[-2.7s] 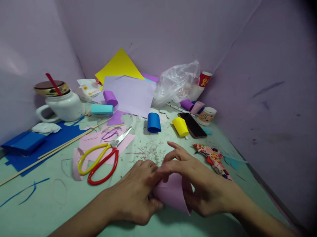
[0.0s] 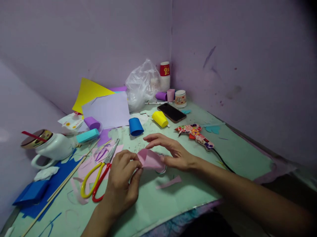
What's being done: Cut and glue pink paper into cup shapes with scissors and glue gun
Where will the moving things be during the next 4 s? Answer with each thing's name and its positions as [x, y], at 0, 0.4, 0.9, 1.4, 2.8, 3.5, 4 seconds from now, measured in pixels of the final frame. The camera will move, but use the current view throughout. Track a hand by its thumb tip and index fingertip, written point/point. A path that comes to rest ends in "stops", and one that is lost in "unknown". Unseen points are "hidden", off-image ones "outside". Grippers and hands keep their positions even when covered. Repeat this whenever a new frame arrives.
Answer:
pink paper cup: [151, 161] [148, 164] [145, 164] [146, 165] [142, 156] [137, 159] [139, 158]
left hand: [138, 166]/[142, 169] [136, 173]/[144, 173] [139, 171]/[145, 174] [141, 171]/[147, 173] [115, 157]/[104, 142] [143, 162]/[140, 157] [149, 161]/[137, 148]
right hand: [159, 160]/[146, 151] [155, 167]/[152, 171] [159, 167]/[155, 174] [160, 169]/[156, 175] [152, 167]/[145, 143] [145, 170]/[142, 153] [143, 177]/[137, 150]

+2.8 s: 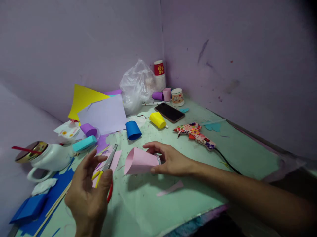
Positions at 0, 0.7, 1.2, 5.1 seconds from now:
pink paper cup: [141, 162] [135, 166] [137, 165] [132, 140]
crumpled white tissue: [44, 186] [44, 186] [44, 186] [13, 193]
left hand: [110, 167]/[98, 152] [140, 170]/[138, 164] [146, 168]/[135, 154] [13, 184]/[5, 182]
right hand: [151, 174]/[142, 148] [143, 179]/[139, 160] [142, 186]/[134, 157] unknown

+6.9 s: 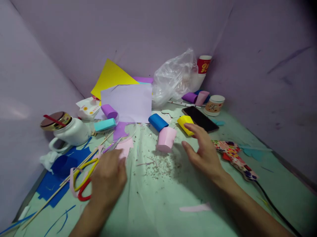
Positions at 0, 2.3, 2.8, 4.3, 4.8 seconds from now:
pink paper cup: [166, 140] [222, 127] [170, 146] [198, 168] [195, 167]
pink paper sheet: [118, 149] [115, 161] stops
left hand: [123, 158]/[124, 151] outside/[260, 234] [137, 130]/[131, 124] [160, 167]/[163, 162] [159, 168]/[164, 163]
right hand: [184, 142]/[182, 125] [209, 134]/[215, 119] [169, 160]/[160, 154] [211, 172]/[210, 182] [213, 172]/[210, 183]

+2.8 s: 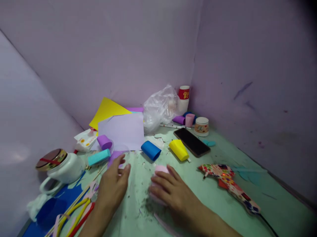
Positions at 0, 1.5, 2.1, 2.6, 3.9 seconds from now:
pink paper cup: [159, 179] [190, 202] [191, 200] hidden [159, 221]
left hand: [127, 162]/[123, 155] [152, 205]/[156, 197] [151, 205]/[157, 198] [149, 206]/[151, 196] [132, 190]/[146, 185]
right hand: [160, 195]/[150, 189] [203, 208]/[205, 222] [208, 208]/[208, 222] unknown

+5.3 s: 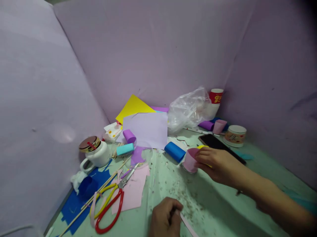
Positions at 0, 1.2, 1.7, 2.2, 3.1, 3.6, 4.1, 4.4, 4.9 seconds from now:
pink paper cup: [192, 160] [193, 150] stops
clear round plastic lid: [144, 155] [139, 158] outside outside outside outside outside [207, 233] [210, 233]
left hand: [175, 208]/[181, 210] [125, 154]/[121, 152] [170, 200]/[165, 192] unknown
right hand: [196, 162]/[198, 169] [149, 150]/[148, 150] outside/[215, 228] outside [235, 207]/[230, 204] [232, 216]/[225, 208] outside outside outside/[217, 202]

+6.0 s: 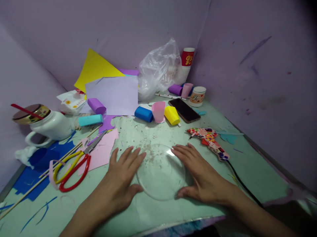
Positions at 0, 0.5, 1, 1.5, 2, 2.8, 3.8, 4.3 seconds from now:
blue paper tube: [144, 115] [144, 115] [144, 115] [144, 115] [144, 115] [144, 115] [145, 117] [175, 145]
clear round plastic lid: [161, 172] [158, 175] [161, 163] [160, 163] [159, 164] [160, 163] stops
left hand: [134, 182]/[145, 156] [140, 196]/[144, 158] [143, 179]/[148, 152] [151, 178]/[150, 151] [154, 175]/[159, 157] stops
right hand: [177, 201]/[170, 153] [178, 205]/[169, 154] [172, 188]/[173, 147] [172, 188]/[172, 148] [172, 176]/[167, 152] [208, 145]/[214, 142] [121, 108]/[121, 103] [186, 145]/[164, 141]

